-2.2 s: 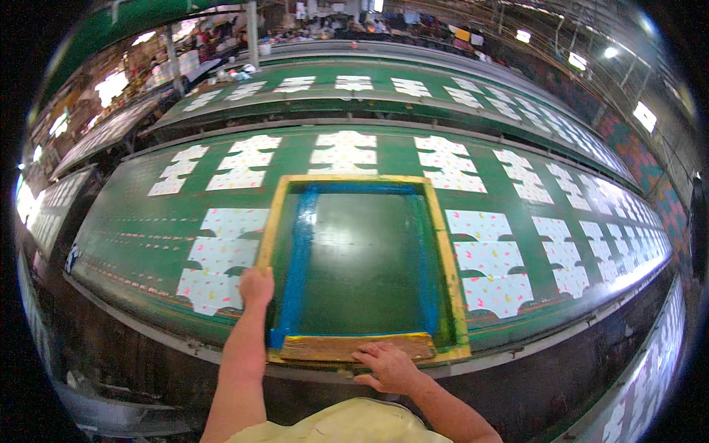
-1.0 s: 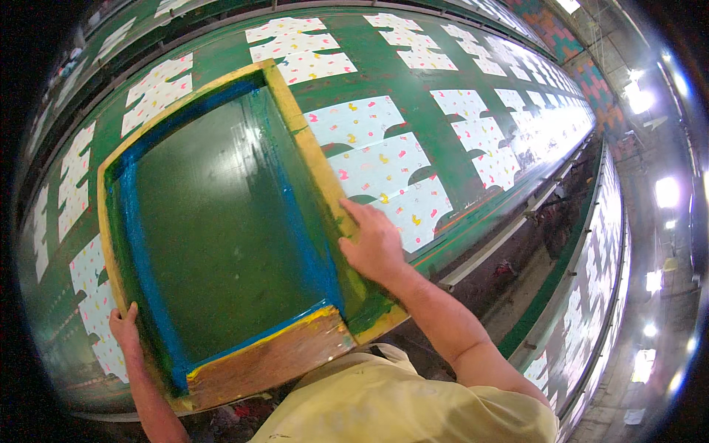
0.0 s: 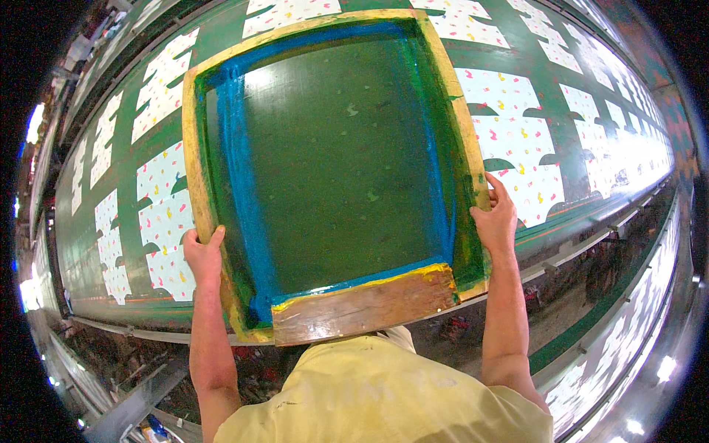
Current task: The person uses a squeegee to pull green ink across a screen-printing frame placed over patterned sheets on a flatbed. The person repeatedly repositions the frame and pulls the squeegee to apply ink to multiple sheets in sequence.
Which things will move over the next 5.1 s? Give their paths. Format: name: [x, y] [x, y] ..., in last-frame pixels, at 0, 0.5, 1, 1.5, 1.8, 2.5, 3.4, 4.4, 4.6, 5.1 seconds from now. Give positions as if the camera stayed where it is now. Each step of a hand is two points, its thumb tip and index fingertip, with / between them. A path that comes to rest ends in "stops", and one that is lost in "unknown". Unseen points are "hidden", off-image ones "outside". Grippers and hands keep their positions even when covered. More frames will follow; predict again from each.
wooden screen-printing frame: [330, 172] [344, 180] [343, 180] [335, 182] [332, 177] [316, 166] [318, 178] [332, 182] [336, 176] [325, 166]
wooden squeegee: [363, 306] [369, 305] [366, 306] [370, 299] [361, 282] [327, 66] [297, 127] [360, 278] [355, 216] [336, 51]
left hand: [220, 228]/[210, 233] [226, 228]/[216, 233] [236, 225]/[222, 212] [243, 219]/[226, 204] [239, 216]/[217, 205] [227, 225]/[214, 211] [218, 223]/[209, 215] [216, 213]/[211, 206] [216, 218]/[207, 211] [216, 232]/[202, 222]
right hand: [474, 209]/[485, 175] [476, 207]/[486, 175] [396, 316]/[373, 302] [390, 309]/[364, 291] [377, 292]/[345, 277] [331, 73]/[313, 66] [303, 131]/[289, 128] [375, 285]/[351, 273] [375, 221]/[347, 209] [349, 54]/[329, 46]

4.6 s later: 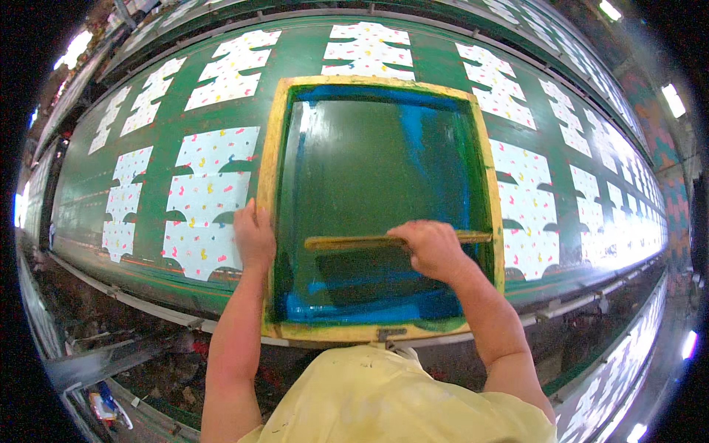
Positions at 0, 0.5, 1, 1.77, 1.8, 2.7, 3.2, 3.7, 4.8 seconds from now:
wooden screen-printing frame: [382, 205] [373, 194] [377, 204] [385, 217] [386, 216] [390, 207] [394, 206] [463, 203] [529, 216]
wooden squeegee: [399, 240] [405, 100] [417, 125] [400, 306] [401, 308] [392, 319] [393, 323] [465, 311] [537, 301]
left hand: [263, 209]/[252, 200] [258, 222]/[246, 209] [259, 218]/[247, 205] [273, 208]/[253, 196] [272, 208]/[252, 197] [266, 208]/[244, 216] [265, 218]/[246, 220] [325, 209]/[311, 213] [443, 224]/[429, 226]
right hand: [414, 248]/[394, 233] [414, 106]/[400, 94] [423, 131]/[418, 126] [408, 314]/[398, 300] [407, 317]/[397, 302] [484, 256]/[502, 228] [493, 252]/[500, 233] [540, 244]/[543, 230] [573, 255]/[578, 243]

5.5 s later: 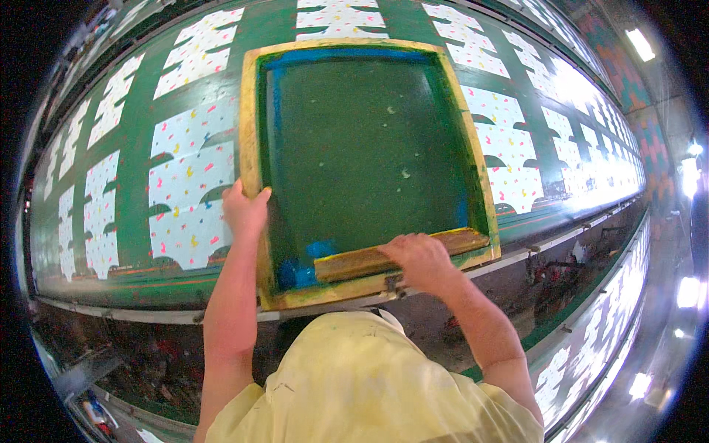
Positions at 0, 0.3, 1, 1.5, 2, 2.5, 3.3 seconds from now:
wooden screen-printing frame: [366, 164] [362, 167] [358, 159] [355, 146] [356, 152] [364, 165] [365, 157]
wooden squeegee: [401, 255] [402, 269] [378, 149] [364, 56] [362, 67] [386, 187] [399, 266]
left hand: [265, 192]/[239, 180] [270, 188]/[244, 177] [258, 186]/[240, 179] [247, 195]/[235, 188] [247, 194]/[236, 187] [255, 181]/[239, 175] [251, 178]/[229, 187]
right hand: [404, 266]/[386, 251] [409, 276]/[391, 260] [381, 158]/[361, 143] [362, 60]/[348, 51] [361, 68]/[351, 63] [387, 193]/[370, 183] [420, 290]/[422, 264]

